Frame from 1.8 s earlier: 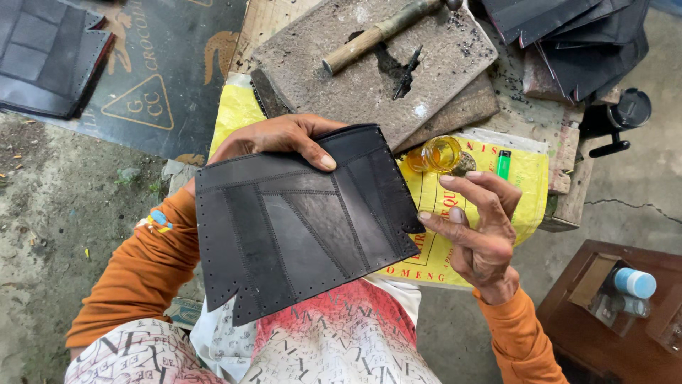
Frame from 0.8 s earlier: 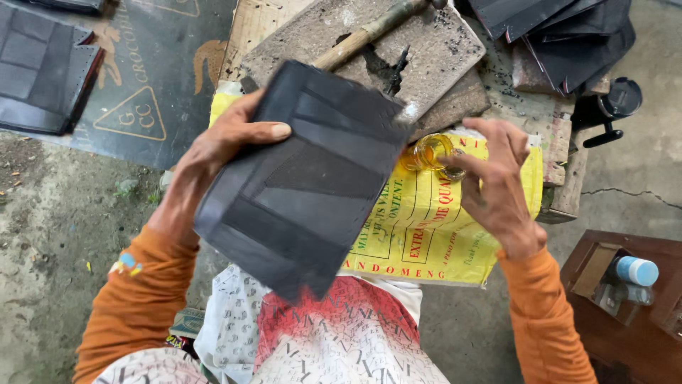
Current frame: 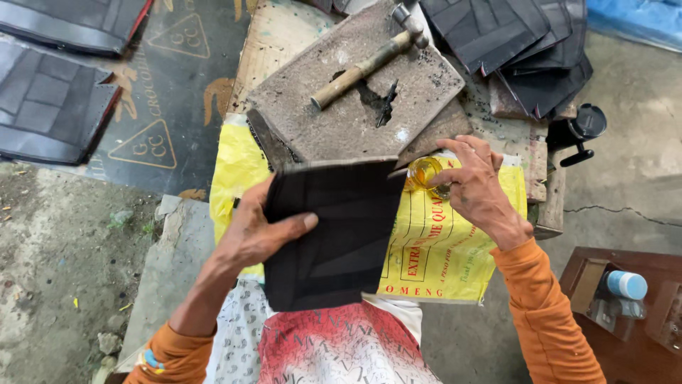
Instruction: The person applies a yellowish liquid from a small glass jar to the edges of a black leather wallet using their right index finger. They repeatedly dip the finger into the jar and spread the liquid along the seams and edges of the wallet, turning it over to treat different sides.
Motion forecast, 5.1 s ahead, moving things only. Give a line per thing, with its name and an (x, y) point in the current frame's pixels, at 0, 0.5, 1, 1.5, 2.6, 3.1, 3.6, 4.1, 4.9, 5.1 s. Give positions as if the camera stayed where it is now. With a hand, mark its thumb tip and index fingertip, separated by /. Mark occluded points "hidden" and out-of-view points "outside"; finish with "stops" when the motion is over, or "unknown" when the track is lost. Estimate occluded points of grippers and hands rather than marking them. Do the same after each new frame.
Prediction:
black leather wallet: (330, 235) (355, 238) (359, 250) (361, 252) (353, 235) (368, 244) (370, 241) stops
left hand: (314, 220)/(312, 190) (335, 227)/(334, 219) (339, 227)/(343, 208) (343, 230)/(346, 209) (332, 218)/(337, 211) (347, 215)/(344, 199) (351, 215)/(354, 197) stops
right hand: (460, 187)/(434, 187) (471, 175)/(445, 187) (449, 200)/(430, 177) (445, 202)/(421, 190) (461, 187)/(438, 185) (451, 207)/(432, 186) (447, 204)/(431, 171) (440, 204)/(422, 171) (446, 199)/(415, 175) (443, 203)/(411, 180)

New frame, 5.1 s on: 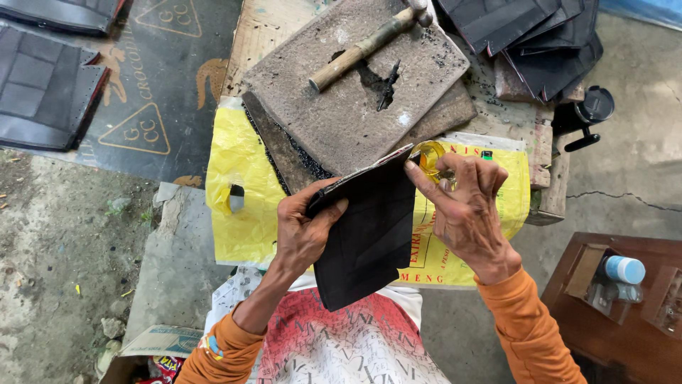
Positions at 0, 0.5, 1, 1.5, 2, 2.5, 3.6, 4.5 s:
black leather wallet: (364, 228) (364, 227) (365, 233) (366, 236) (378, 239) (373, 227) stops
left hand: (345, 202)/(345, 184) (346, 203)/(346, 184) (344, 205)/(342, 200) (338, 207)/(338, 192) (344, 208)/(347, 196) (347, 203)/(346, 192) (352, 206)/(348, 194) (353, 207)/(350, 195)
right hand: (441, 191)/(408, 168) (421, 212)/(411, 158) (420, 211)/(401, 158) (464, 177)/(440, 161) (464, 169)/(441, 168) (419, 227)/(412, 162) (419, 222)/(414, 158) (441, 208)/(412, 165)

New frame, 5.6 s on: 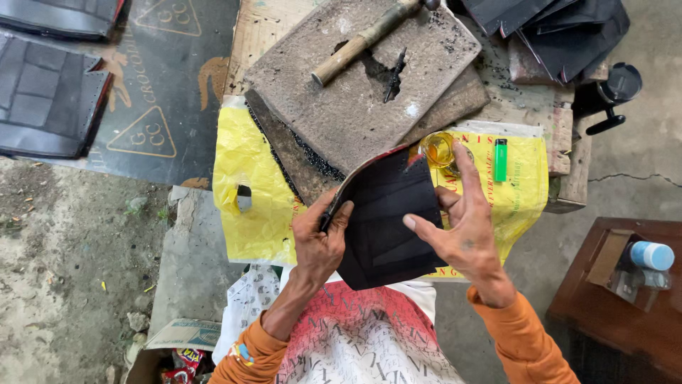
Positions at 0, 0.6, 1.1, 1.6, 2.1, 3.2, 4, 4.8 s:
black leather wallet: (386, 219) (388, 214) (394, 211) (388, 190) (384, 218) (375, 209) stops
left hand: (349, 206)/(344, 191) (345, 239)/(354, 178) (368, 209)/(378, 184) (359, 179)/(362, 157) (363, 217)/(368, 196) (360, 199)/(363, 175) (359, 200)/(361, 178) (357, 200)/(363, 181)
right hand: (410, 219)/(457, 143) (421, 219)/(468, 139) (419, 214)/(467, 130) (482, 181)/(449, 162) (470, 178)/(440, 159) (422, 244)/(399, 170) (420, 244)/(403, 174) (461, 193)/(481, 118)

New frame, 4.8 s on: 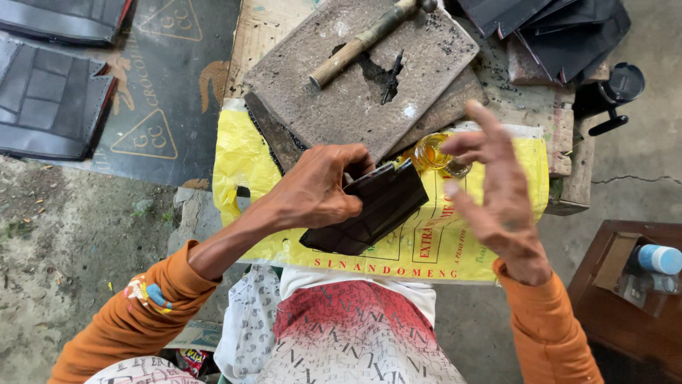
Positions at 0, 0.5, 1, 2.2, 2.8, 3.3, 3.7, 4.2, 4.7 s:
black leather wallet: (373, 209) (387, 177) (350, 210) (360, 235) stops
left hand: (351, 199)/(358, 180) (252, 190)/(329, 143) (328, 220)/(330, 197) (331, 224)/(338, 205) stops
right hand: (457, 191)/(476, 115) (456, 180)/(502, 87) (474, 159)/(440, 147) (447, 162)/(419, 153) (446, 161)/(419, 153) (432, 175)/(414, 168) (423, 181)/(411, 175) (435, 180)/(416, 174) (435, 176)/(419, 169)

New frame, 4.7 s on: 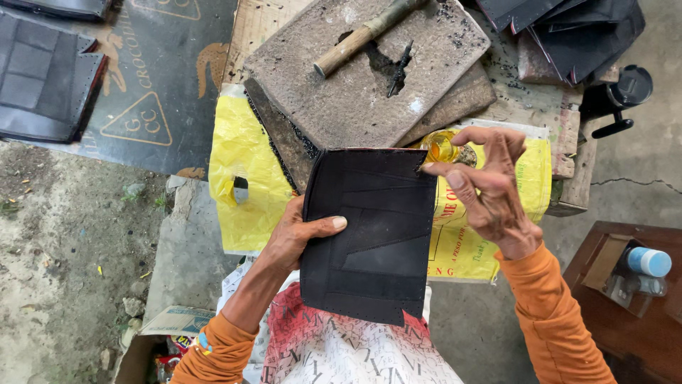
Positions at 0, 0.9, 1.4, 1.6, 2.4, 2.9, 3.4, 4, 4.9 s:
black leather wallet: (368, 235) (369, 235) (369, 235) (369, 235) (357, 211) (346, 195) (360, 202) (371, 200) (369, 212)
left hand: (341, 223)/(346, 201) (340, 222)/(345, 201) (340, 222)/(347, 200) (340, 222)/(347, 200) (319, 215)/(332, 189) (315, 211)/(321, 183) (322, 217)/(336, 190) (349, 218)/(336, 193) (350, 214)/(346, 200)
right hand: (449, 177)/(430, 168) (452, 180)/(435, 169) (470, 175)/(454, 159) (460, 182)/(445, 165) (499, 161)/(476, 147) (464, 169)/(436, 155) (447, 171)/(464, 124) (415, 203)/(440, 133) (407, 202)/(435, 145)

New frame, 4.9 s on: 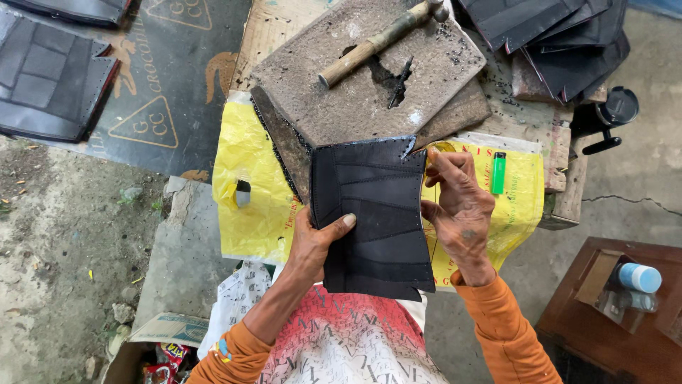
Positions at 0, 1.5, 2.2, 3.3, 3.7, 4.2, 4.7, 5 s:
black leather wallet: (371, 217) (371, 212) (355, 203) (369, 202) (370, 204) (373, 207) (366, 199) (367, 199)
left hand: (352, 219)/(348, 204) (351, 214)/(346, 196) (337, 207)/(330, 188) (346, 198)/(344, 185) (349, 199)/(337, 186) (351, 203)/(338, 188) (342, 194)/(331, 182) (344, 195)/(335, 183)
right hand: (409, 207)/(436, 152) (431, 195)/(416, 194) (466, 184)/(439, 159) (430, 200)/(416, 188) (432, 190)/(418, 165) (441, 178)/(424, 145) (436, 211)/(413, 193) (439, 210)/(416, 194)

